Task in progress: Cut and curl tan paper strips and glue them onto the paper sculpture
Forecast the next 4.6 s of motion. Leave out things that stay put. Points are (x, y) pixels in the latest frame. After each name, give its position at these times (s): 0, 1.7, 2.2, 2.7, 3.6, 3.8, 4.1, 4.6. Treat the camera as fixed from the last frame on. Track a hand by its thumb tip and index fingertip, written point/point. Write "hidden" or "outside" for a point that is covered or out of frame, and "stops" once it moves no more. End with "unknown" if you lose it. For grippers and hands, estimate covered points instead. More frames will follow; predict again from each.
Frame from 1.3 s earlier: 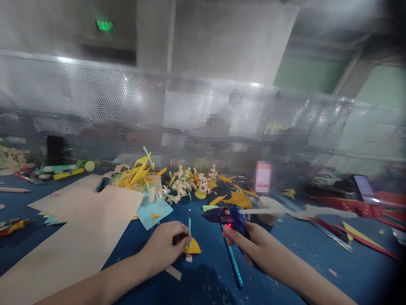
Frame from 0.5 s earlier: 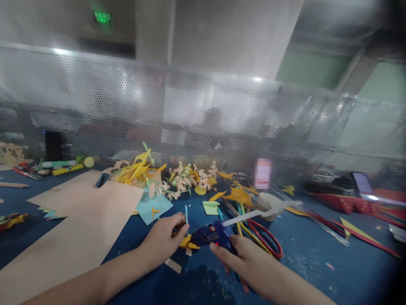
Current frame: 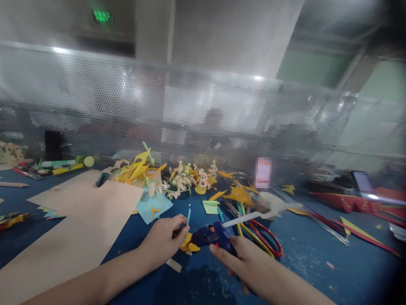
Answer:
blue hot glue gun: (213, 236) hidden hidden (319, 254) stops
narrow light blue paper strip: (188, 218) (191, 224) (189, 224) (189, 222) (195, 225) (194, 224) (199, 221) (197, 220)
yellow paper sculpture base: (190, 246) (191, 244) (191, 244) (191, 244) (190, 244) (188, 244) (190, 237) (192, 237)
left hand: (187, 227)/(186, 233) (189, 232)/(189, 240) (189, 232)/(187, 244) (189, 231)/(185, 245) (177, 240)/(187, 238) (175, 242)/(185, 238) (172, 230)/(183, 227) (185, 240)/(189, 243)

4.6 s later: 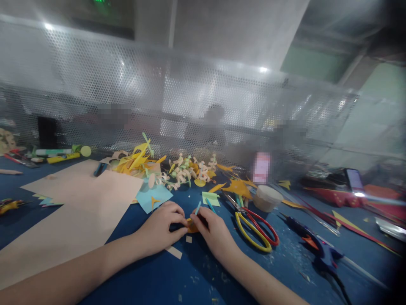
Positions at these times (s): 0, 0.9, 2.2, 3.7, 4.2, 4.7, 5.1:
narrow light blue paper strip: (197, 209) (196, 213) (193, 195) stops
yellow paper sculpture base: (192, 226) (193, 225) (191, 203) stops
large tan paper sheet: (67, 230) (67, 230) (65, 233) (151, 260) (158, 259) (164, 259) (163, 255)
left hand: (185, 228)/(189, 231) (181, 221)/(188, 221) (150, 202)/(144, 199) unknown
right hand: (193, 215)/(194, 225) (199, 209)/(195, 218) (226, 233)/(225, 230) (213, 257)/(211, 261) unknown

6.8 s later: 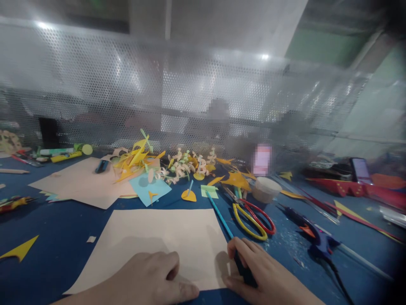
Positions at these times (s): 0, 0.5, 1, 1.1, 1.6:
left hand: (176, 303)/(199, 295) (166, 297)/(200, 297) (146, 296)/(153, 299) (148, 296)/(155, 298) (141, 295)/(149, 300)
right hand: (235, 280)/(231, 266) (218, 272)/(213, 278) (194, 290)/(181, 294) (181, 301)/(167, 295) outside/(160, 297)

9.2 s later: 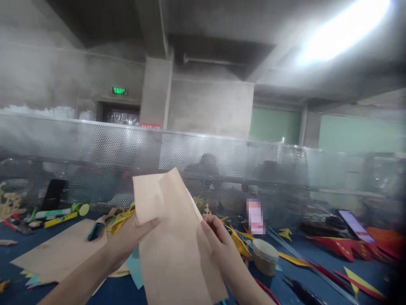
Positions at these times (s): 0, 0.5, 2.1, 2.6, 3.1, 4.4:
large tan paper sheet: (176, 241) (175, 241) (159, 225) (150, 217) (144, 213) hidden
red and yellow handled scissors: (241, 288) (241, 288) (241, 288) (241, 288) (248, 277) (207, 255)
left hand: (161, 215)/(167, 206) (164, 233)/(173, 226) (147, 205)/(150, 200) (141, 203)/(142, 199) (135, 203)/(138, 198) unknown
right hand: (203, 218)/(203, 226) (205, 208)/(207, 215) (191, 221)/(196, 233) unknown

